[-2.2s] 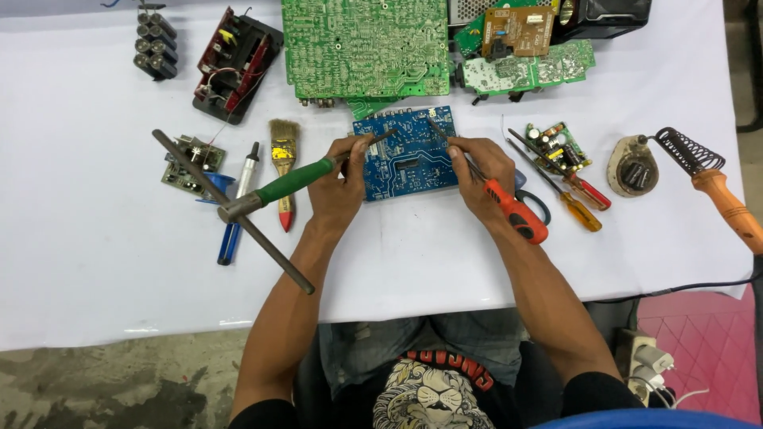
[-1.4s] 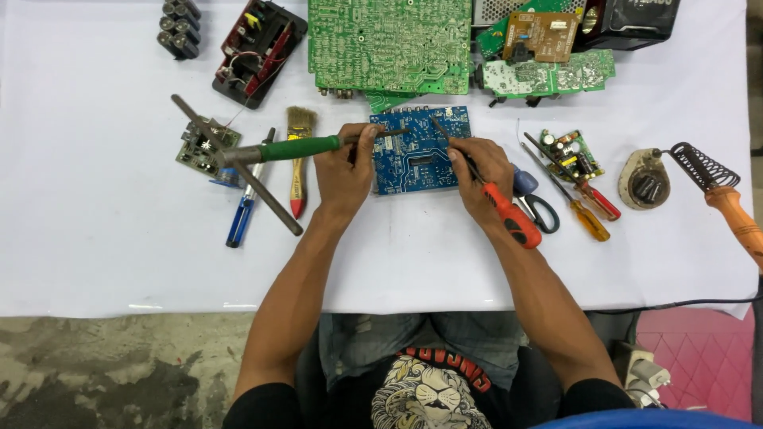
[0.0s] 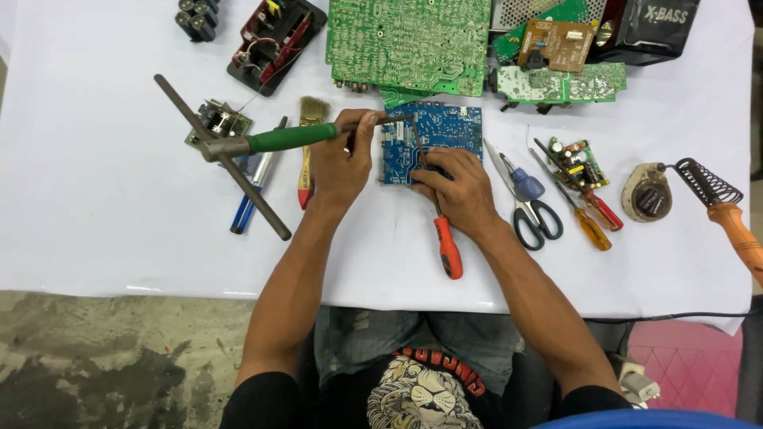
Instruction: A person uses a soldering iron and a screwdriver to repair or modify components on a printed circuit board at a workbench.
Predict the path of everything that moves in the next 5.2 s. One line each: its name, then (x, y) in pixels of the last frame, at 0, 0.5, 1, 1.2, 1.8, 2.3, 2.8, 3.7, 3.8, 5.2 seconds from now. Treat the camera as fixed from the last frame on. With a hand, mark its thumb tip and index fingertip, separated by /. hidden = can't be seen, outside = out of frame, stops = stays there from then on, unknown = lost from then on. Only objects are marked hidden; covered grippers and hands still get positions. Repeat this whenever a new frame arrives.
T-handle wrench with green grip: (292, 137) (317, 136) (313, 137) (320, 138) (322, 141) (323, 142) (314, 145) (309, 121) (302, 121) (287, 106)
long screwdriver with red-orange and black handle: (440, 218) (508, 201) (519, 189) (519, 190) (529, 187) (538, 183) (544, 178) (510, 194) (509, 192) (500, 199)
left hand: (370, 112)/(380, 116) (389, 124)/(397, 129) (393, 126)/(402, 131) (398, 128)/(405, 132) (398, 128)/(405, 133) (400, 130)/(407, 135) (394, 128)/(405, 132) (391, 125)/(397, 133) (385, 121)/(391, 129) (371, 120)/(376, 130)
right hand: (413, 183)/(414, 174) (465, 158)/(462, 140) (470, 154)/(463, 149) (473, 151)/(466, 146) (484, 147)/(480, 134) (491, 144)/(483, 144) (493, 147)/(485, 148) (458, 158)/(451, 156) (464, 154)/(456, 151) (446, 166)/(438, 165)

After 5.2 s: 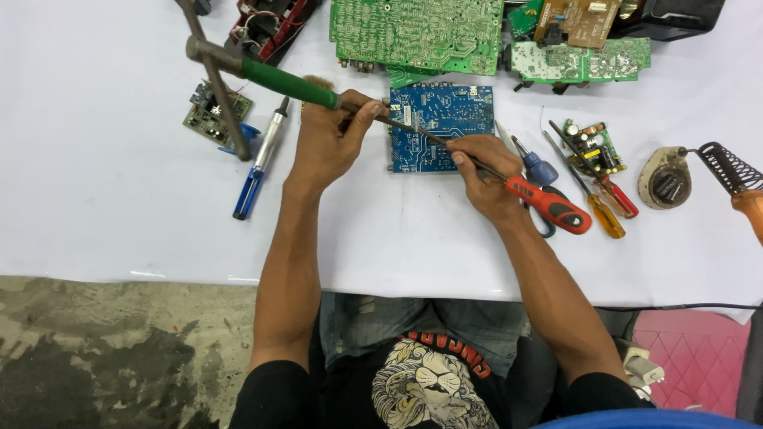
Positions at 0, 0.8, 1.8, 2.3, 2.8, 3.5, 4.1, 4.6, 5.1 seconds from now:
T-handle wrench with green grip: (288, 85) (303, 81) (317, 93) (336, 98) (337, 103) (280, 93) (322, 115) (314, 109) (325, 124)
long screwdriver with red-orange and black handle: (511, 185) (539, 176) (581, 156) (584, 150) (568, 163) (510, 155) (527, 168) (527, 172) (512, 176)
left hand: (378, 100)/(383, 111) (392, 115)/(393, 125) (409, 128)/(415, 134) (420, 131)/(426, 138) (422, 124)/(429, 129) (381, 93)/(391, 103) (400, 106)/(409, 110) (395, 102)/(403, 108) (396, 111)/(400, 114)
right hand: (455, 149)/(447, 148) (474, 150)/(467, 154) (505, 146)/(499, 159) (507, 141)/(501, 149) (513, 127)/(507, 126) (527, 127)/(524, 97) (485, 129)/(478, 117) (479, 134)/(471, 124) (473, 131)/(467, 122)

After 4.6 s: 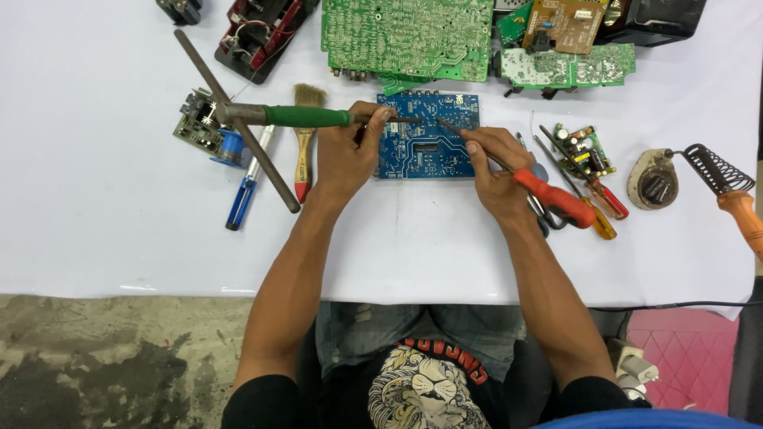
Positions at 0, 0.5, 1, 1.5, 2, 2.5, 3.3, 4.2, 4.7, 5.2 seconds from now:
T-handle wrench with green grip: (306, 117) (318, 132) (326, 132) (323, 133) (305, 126) (310, 128) (319, 132) (320, 138) stops
long screwdriver with red-orange and black handle: (520, 176) (505, 180) (508, 179) (504, 182) (507, 184) (515, 180) (531, 175) (541, 174) (542, 173) (524, 179)
left hand: (388, 109)/(396, 115) (389, 118)/(393, 120) (396, 123)/(399, 126) (394, 122)/(397, 127) (382, 116)/(385, 120) (382, 117)/(388, 121) (400, 118)/(409, 121) stops
right hand: (472, 139)/(463, 129) (466, 136)/(459, 128) (463, 142)/(453, 133) (461, 143)/(453, 134) (462, 144)/(454, 136) (475, 140)/(465, 133) (491, 133)/(479, 127) (493, 134)/(483, 133) (496, 133)/(483, 136) (480, 140)/(471, 136)

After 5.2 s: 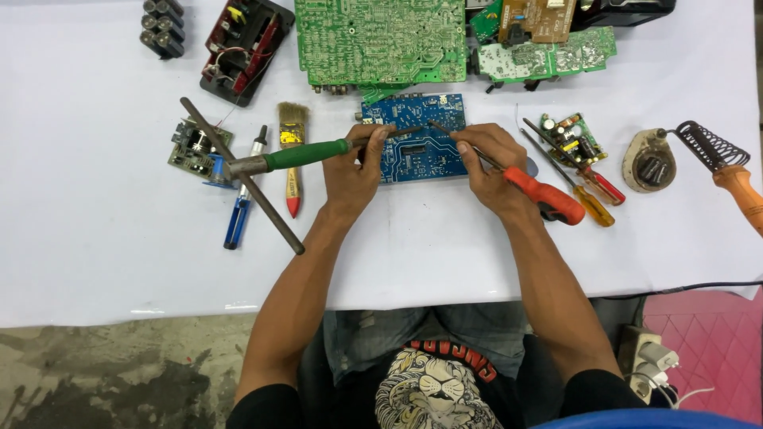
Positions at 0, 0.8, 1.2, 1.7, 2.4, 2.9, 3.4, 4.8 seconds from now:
T-handle wrench with green grip: (306, 154) (295, 143) (294, 146) (297, 145) (299, 143) (299, 148) (301, 145) (296, 150)
long screwdriver with red-orange and black handle: (509, 173) (495, 178) (489, 180) (492, 178) (494, 177) (497, 176) stops
left hand: (384, 128)/(393, 130) (371, 121)/(378, 127) (368, 123)/(376, 125) (370, 124)/(378, 127) stops
right hand: (461, 139)/(452, 136) (446, 144)/(437, 139) (441, 146)/(434, 139) (447, 143)/(438, 135) (448, 140)/(440, 135) (453, 138)/(445, 134) stops

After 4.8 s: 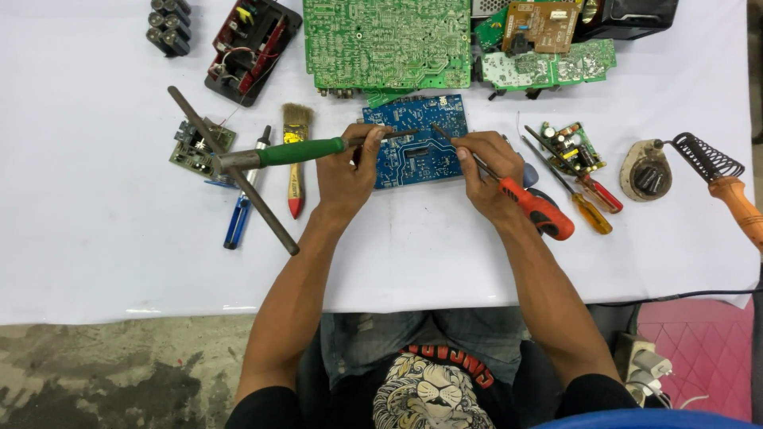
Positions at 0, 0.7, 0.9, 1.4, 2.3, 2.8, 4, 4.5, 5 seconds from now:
T-handle wrench with green grip: (302, 151) (287, 131) (287, 134) (288, 137) (307, 158) (311, 157) (319, 161) (298, 136) (286, 130)
long screwdriver with red-orange and black handle: (504, 184) (498, 188) (495, 189) (488, 190) (493, 184) (502, 184) (512, 186) (503, 188) (490, 194)
left hand: (381, 128)/(389, 131) (369, 123)/(377, 130) (369, 126)/(374, 131) (364, 124)/(372, 131) (378, 128)/(386, 130) (381, 129)/(389, 130) (391, 136)/(399, 137) (374, 133)/(378, 139) (361, 132)/(365, 139)
right hand: (463, 145)/(452, 142) (449, 152)/(440, 148) (447, 152)/(439, 148) (444, 149)/(438, 141) (455, 141)/(449, 133) (452, 149)/(446, 144) (467, 147)/(459, 143) (455, 152)/(447, 147) (441, 159)/(433, 152)

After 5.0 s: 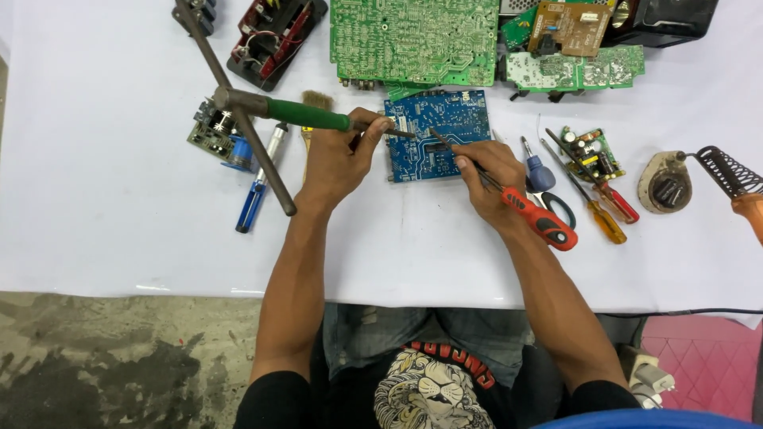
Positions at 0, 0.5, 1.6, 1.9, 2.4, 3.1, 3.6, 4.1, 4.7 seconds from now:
T-handle wrench with green grip: (308, 116) (280, 105) (285, 104) (290, 103) (320, 145) (334, 157) (339, 182) (308, 172) (336, 211)
long screwdriver with red-orange and black handle: (508, 194) (498, 207) (448, 217) (488, 209) (517, 181) (512, 181) (513, 186) (514, 187) (507, 198)
left hand: (382, 122)/(386, 130) (369, 112)/(373, 120) (372, 112)/(375, 119) (373, 115)/(376, 122) (399, 127)/(406, 128) (406, 129)/(417, 126) (403, 138)/(409, 141) (380, 146)/(390, 152) (390, 158)/(393, 164)
right hand: (460, 155)/(452, 148) (439, 179)/(431, 176) (421, 178)/(424, 161) (447, 168)/(445, 150) (476, 142)/(470, 133) (474, 145)/(467, 140) (471, 149)/(463, 147) (474, 147)/(464, 147) (463, 155)/(454, 154)

